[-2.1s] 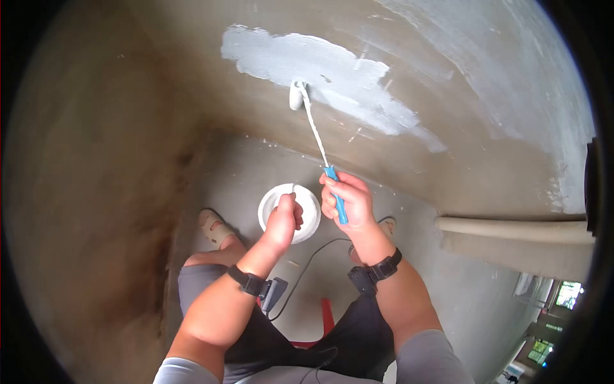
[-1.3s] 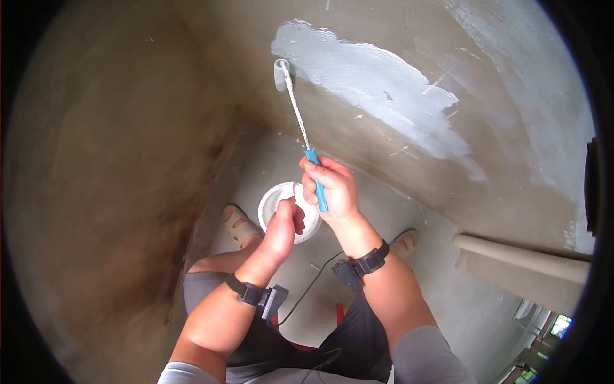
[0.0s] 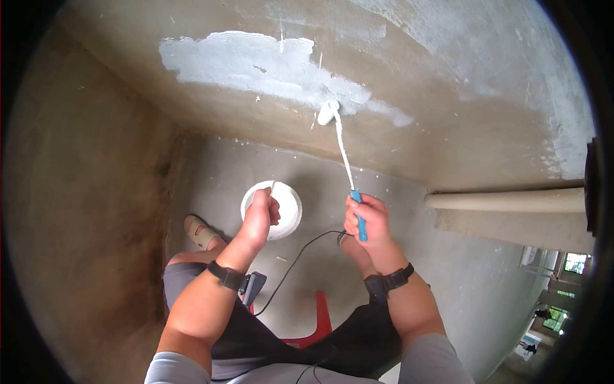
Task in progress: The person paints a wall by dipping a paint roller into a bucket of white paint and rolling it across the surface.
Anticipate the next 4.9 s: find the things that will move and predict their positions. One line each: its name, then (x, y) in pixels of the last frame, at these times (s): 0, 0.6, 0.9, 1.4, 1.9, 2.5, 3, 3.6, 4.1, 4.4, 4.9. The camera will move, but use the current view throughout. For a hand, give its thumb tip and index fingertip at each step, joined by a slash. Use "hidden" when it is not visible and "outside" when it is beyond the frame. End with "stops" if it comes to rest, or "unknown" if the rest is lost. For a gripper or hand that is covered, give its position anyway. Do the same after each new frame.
paint roller with blue handle: (345, 161) (252, 136) (214, 132) (197, 132) (245, 140) (333, 164) (341, 178) (288, 218) (268, 238) (257, 248) (268, 247)
white paint bucket: (272, 209) (232, 202) (209, 205) (206, 206) (231, 208) (273, 213) (267, 223) (248, 221) (233, 226) (234, 227) (241, 227)
left hand: (265, 189)/(273, 208) (228, 188)/(238, 205) (207, 190)/(218, 204) (201, 194)/(214, 208) (227, 191)/(238, 207) (266, 193)/(275, 211) (264, 203)/(268, 222) (242, 200)/(249, 221) (228, 200)/(239, 221) (230, 202)/(238, 222) (238, 205)/(245, 226)
right hand: (354, 202)/(350, 204) (263, 174)/(261, 175) (223, 162)/(222, 166) (204, 159)/(203, 165) (257, 171)/(254, 178) (339, 207)/(337, 211) (343, 220)/(341, 224) (302, 243)/(304, 246) (299, 262)/(305, 258) (292, 268)/(298, 265) (290, 265)/(297, 262)

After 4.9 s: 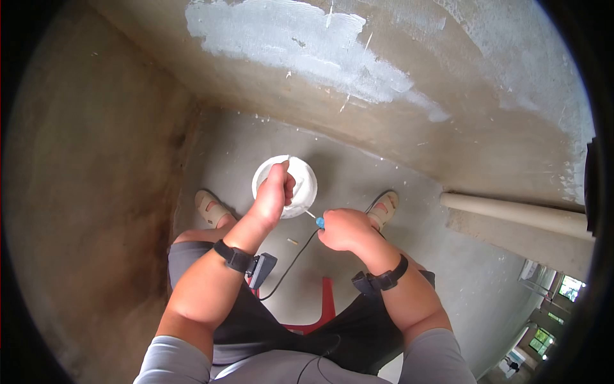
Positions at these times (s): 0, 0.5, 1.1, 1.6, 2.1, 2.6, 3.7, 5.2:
paint roller with blue handle: (307, 211) (304, 208) (306, 211) (308, 206) (305, 207) (301, 202) (303, 189) (386, 182)
white paint bucket: (284, 186) (286, 186) (288, 191) (284, 187) (281, 186) (279, 185) (269, 182) (282, 197)
left hand: (284, 163)/(288, 186) (276, 162)/(285, 182) (279, 167)/(287, 187) (277, 166)/(287, 186) (273, 164)/(282, 184) (269, 162)/(278, 182) (248, 158)/(257, 176) (274, 168)/(275, 188)
right hand: (328, 231)/(334, 230) (327, 225)/(330, 226) (332, 232)/(333, 233) (332, 226)/(334, 227) (329, 226)/(332, 228) (324, 223)/(328, 223) (326, 212)/(331, 209) (377, 221)/(377, 218)

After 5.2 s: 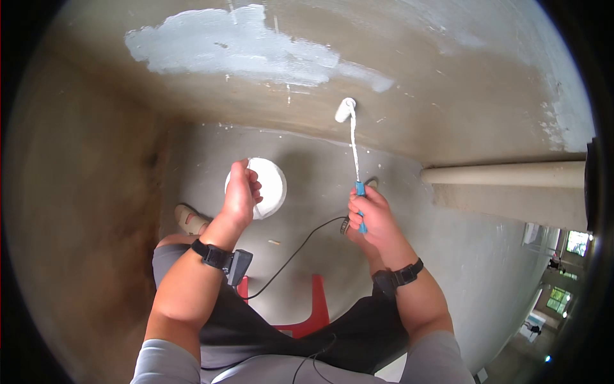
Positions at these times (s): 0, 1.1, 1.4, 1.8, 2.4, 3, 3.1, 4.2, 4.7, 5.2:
paint roller with blue handle: (355, 156) (270, 128) (230, 123) (209, 122) (276, 129) (351, 148) (347, 147) (276, 159) (316, 148) (327, 145)
white paint bucket: (255, 188) (219, 188) (209, 189) (193, 190) (221, 185) (272, 190) (280, 189) (254, 189) (260, 187) (261, 188)
left hand: (244, 162)/(247, 180) (215, 166)/(226, 181) (201, 168)/(213, 184) (191, 170)/(214, 177) (219, 166)/(230, 177) (281, 172)/(284, 181) (286, 173)/(289, 181) (253, 172)/(262, 184) (265, 171)/(271, 185) (261, 172)/(271, 182)
right hand: (353, 198)/(353, 195) (272, 154)/(280, 167) (232, 147)/(240, 158) (210, 145)/(214, 156) (278, 158)/(285, 172) (349, 175)/(351, 190) (343, 173)/(345, 187) (265, 335)/(242, 271) (278, 304)/(269, 245) (271, 306)/(266, 250)

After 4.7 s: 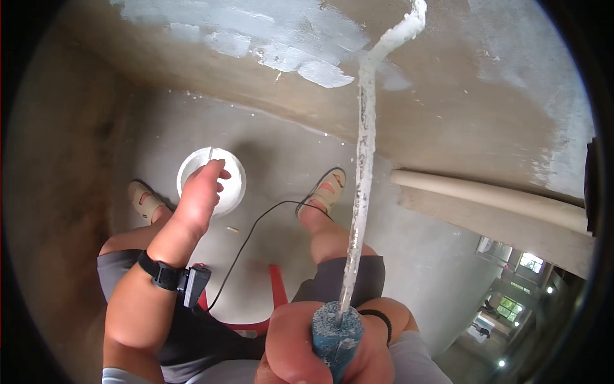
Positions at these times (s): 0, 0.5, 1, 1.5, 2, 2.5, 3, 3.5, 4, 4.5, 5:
paint roller with blue handle: (365, 178) (388, 177) (402, 173) (363, 183) (388, 183) (337, 187) (327, 157) (341, 164) (384, 161) (329, 134) (280, 107)
white paint bucket: (211, 181) (212, 182) (210, 182) (213, 184) (213, 184) (215, 186) (217, 183) (222, 193) (232, 202) (220, 194) (210, 201)
left hand: (219, 161)/(225, 178) (213, 161)/(225, 174) (218, 161)/(227, 178) (216, 160)/(226, 178) (218, 162)/(229, 179) (219, 160)/(230, 179) (220, 160)/(231, 178) (224, 163)/(237, 183) (235, 171)/(242, 189) (225, 167)/(233, 185) (216, 166)/(228, 184)
right hand: outside/(311, 382) outside outside outside outside outside outside/(300, 354) (322, 219)/(319, 221) (355, 199)/(355, 206) (302, 176)/(303, 187) (269, 157)/(272, 175)

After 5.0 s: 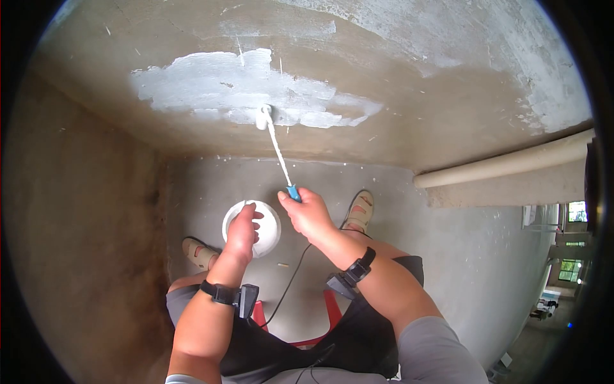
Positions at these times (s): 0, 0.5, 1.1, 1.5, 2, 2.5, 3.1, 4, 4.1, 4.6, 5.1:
paint roller with blue handle: (280, 159) (357, 172) (285, 162) (218, 155) (260, 158) (358, 172) (310, 165) (221, 153) (229, 153) (326, 165) (371, 168)
white paint bucket: (251, 228) (262, 222) (244, 227) (205, 221) (220, 221) (263, 224) (254, 216) (209, 222) (211, 223) (241, 225) (268, 219)
left hand: (251, 205)/(261, 216) (260, 203)/(268, 215) (241, 208)/(252, 219) (207, 204)/(221, 215) (217, 202)/(231, 213) (259, 202)/(267, 215) (260, 198)/(267, 209) (215, 202)/(224, 213) (216, 203)/(226, 213) (241, 209)/(246, 218) (268, 204)/(271, 214)
right hand: (281, 192)/(287, 203) (348, 201)/(351, 210) (286, 191)/(292, 199) (220, 179)/(228, 187) (262, 184)/(272, 193) (352, 200)/(355, 209) (310, 194)/(315, 203) (228, 177)/(235, 189) (237, 178)/(243, 189) (330, 192)/(332, 204) (369, 200)/(372, 211)

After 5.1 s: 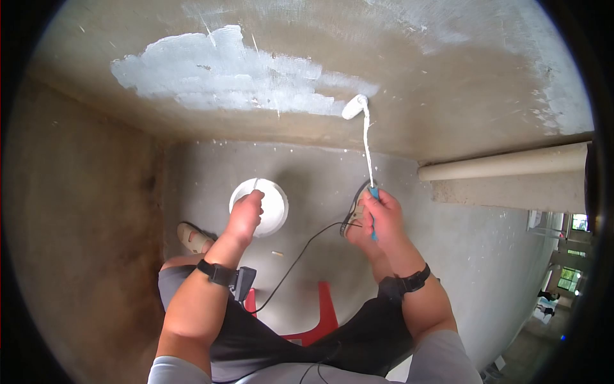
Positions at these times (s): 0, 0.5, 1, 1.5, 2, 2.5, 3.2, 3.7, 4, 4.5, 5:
paint roller with blue handle: (368, 158) (294, 142) (216, 134) (271, 135) (363, 156) (351, 154) (239, 142) (191, 132) (232, 135) (316, 151) (342, 158)
white paint bucket: (258, 207) (248, 210) (212, 212) (238, 207) (258, 208) (242, 208) (215, 216) (209, 214) (223, 208) (247, 208) (243, 208)
left hand: (258, 193)/(262, 202) (252, 194)/(258, 202) (222, 194)/(230, 200) (240, 191)/(247, 198) (261, 193)/(265, 200) (249, 193)/(253, 202) (218, 203)/(227, 209) (212, 196)/(226, 203) (229, 190)/(237, 198) (245, 186)/(250, 199) (246, 189)/(251, 197)
right hand: (365, 193)/(367, 206) (301, 175)/(304, 189) (223, 164)/(230, 178) (281, 169)/(284, 182) (354, 190)/(354, 205) (333, 185)/(333, 201) (230, 182)/(234, 196) (193, 167)/(201, 181) (233, 172)/(242, 187) (310, 186)/(313, 198) (325, 190)/(327, 201)

